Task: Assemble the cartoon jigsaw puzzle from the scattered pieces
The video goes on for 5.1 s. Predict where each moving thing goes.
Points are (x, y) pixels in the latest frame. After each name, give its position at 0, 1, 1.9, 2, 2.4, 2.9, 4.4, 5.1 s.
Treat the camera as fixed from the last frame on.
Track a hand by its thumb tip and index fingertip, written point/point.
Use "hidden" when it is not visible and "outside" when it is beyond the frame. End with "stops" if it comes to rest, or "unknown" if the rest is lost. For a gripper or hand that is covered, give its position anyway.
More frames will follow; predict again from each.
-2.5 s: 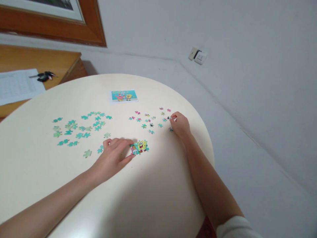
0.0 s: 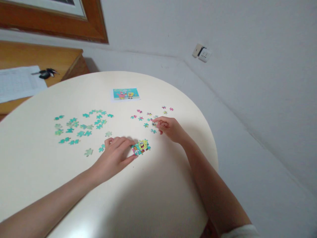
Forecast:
teal jigsaw piece with black shoe: (155, 124) (153, 131) (150, 141) (150, 143) (150, 147) (149, 148) (147, 154) (147, 153)
right hand: (156, 126)/(153, 125) (153, 129)/(153, 129) (149, 140)/(150, 141) (149, 141)/(150, 141) (149, 145)/(149, 145) (148, 146)/(147, 147) (146, 150)/(144, 152) (145, 148)/(146, 149)

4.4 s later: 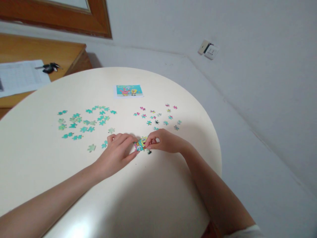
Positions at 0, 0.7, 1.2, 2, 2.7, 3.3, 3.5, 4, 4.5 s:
left hand: (137, 150)/(139, 144) (137, 150)/(139, 143) (137, 149)/(138, 144) (137, 150)/(138, 144) (137, 149)/(138, 145) (137, 150)/(138, 145) (137, 149)/(138, 144) (138, 152)/(142, 146) (142, 161)/(149, 149)
right hand: (148, 148)/(146, 150) (148, 146)/(148, 147) (150, 147)/(149, 148) (151, 152)/(148, 147) (150, 148)/(150, 147) (150, 147)/(150, 147) (150, 147)/(150, 147) (147, 141)/(152, 139) (146, 139)/(152, 137)

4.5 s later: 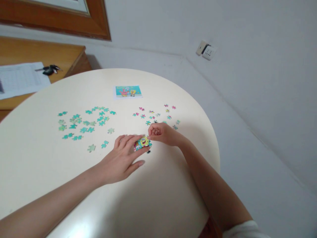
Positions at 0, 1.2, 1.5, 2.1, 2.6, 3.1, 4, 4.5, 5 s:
teal jigsaw piece with black shoe: (156, 122) (156, 122) (156, 122) (156, 122) (156, 122) (156, 121) (157, 122) (150, 126) (141, 146)
left hand: (142, 160)/(149, 149) (140, 157)/(148, 147) (141, 157)/(148, 148) (135, 150)/(141, 146) (136, 151)/(142, 146) (135, 149)/(140, 143) (133, 140)/(135, 137) (130, 141)/(133, 140) (136, 145)/(136, 145)
right hand: (145, 139)/(151, 137) (146, 139)/(152, 136) (146, 139)/(152, 136) (154, 122)/(159, 122) (174, 111)/(176, 109) (156, 121)/(158, 122) (155, 124)/(156, 121) (150, 125)/(149, 125) (141, 145)/(141, 144)

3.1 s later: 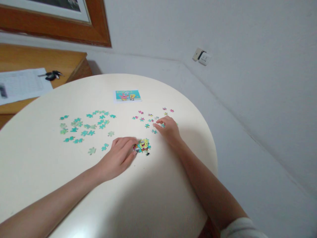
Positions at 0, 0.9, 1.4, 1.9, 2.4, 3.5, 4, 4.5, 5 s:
teal jigsaw piece with black shoe: (155, 124) (155, 125) (149, 128) (140, 147) (142, 153) stops
left hand: (135, 151)/(139, 146) (132, 143)/(135, 139) (130, 143)/(133, 143) (136, 147)/(136, 148) (136, 149)/(137, 150) (139, 153)/(140, 151) stops
right hand: (155, 124)/(157, 125) (154, 127)/(155, 124) (149, 128)/(148, 128) (141, 147)/(140, 146) (142, 151)/(142, 152) stops

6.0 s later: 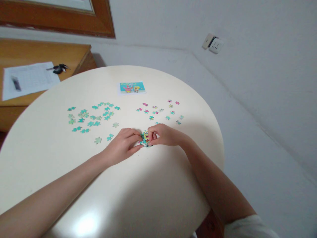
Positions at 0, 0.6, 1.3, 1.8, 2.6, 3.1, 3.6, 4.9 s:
left hand: (143, 145)/(144, 143) (137, 143)/(145, 146) (136, 144)/(149, 144) (136, 147)/(153, 143) (128, 137)/(138, 138) (129, 138)/(137, 138) (130, 137)/(138, 137) (130, 133)/(137, 132)
right hand: (149, 145)/(152, 142) (148, 144)/(151, 143) (145, 138)/(153, 134) (146, 131)/(154, 127) (153, 114)/(162, 117) (154, 113)/(165, 118) (155, 113)/(168, 118) (160, 111)/(164, 114)

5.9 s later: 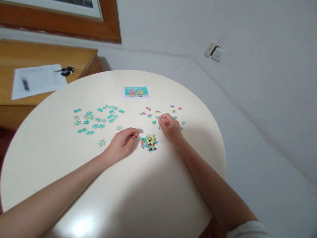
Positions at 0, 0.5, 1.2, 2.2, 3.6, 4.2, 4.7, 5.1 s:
right hand: (159, 121)/(160, 122) (160, 122)/(159, 122) (162, 121)/(161, 121) (157, 126)/(154, 125) (154, 130)/(150, 131) stops

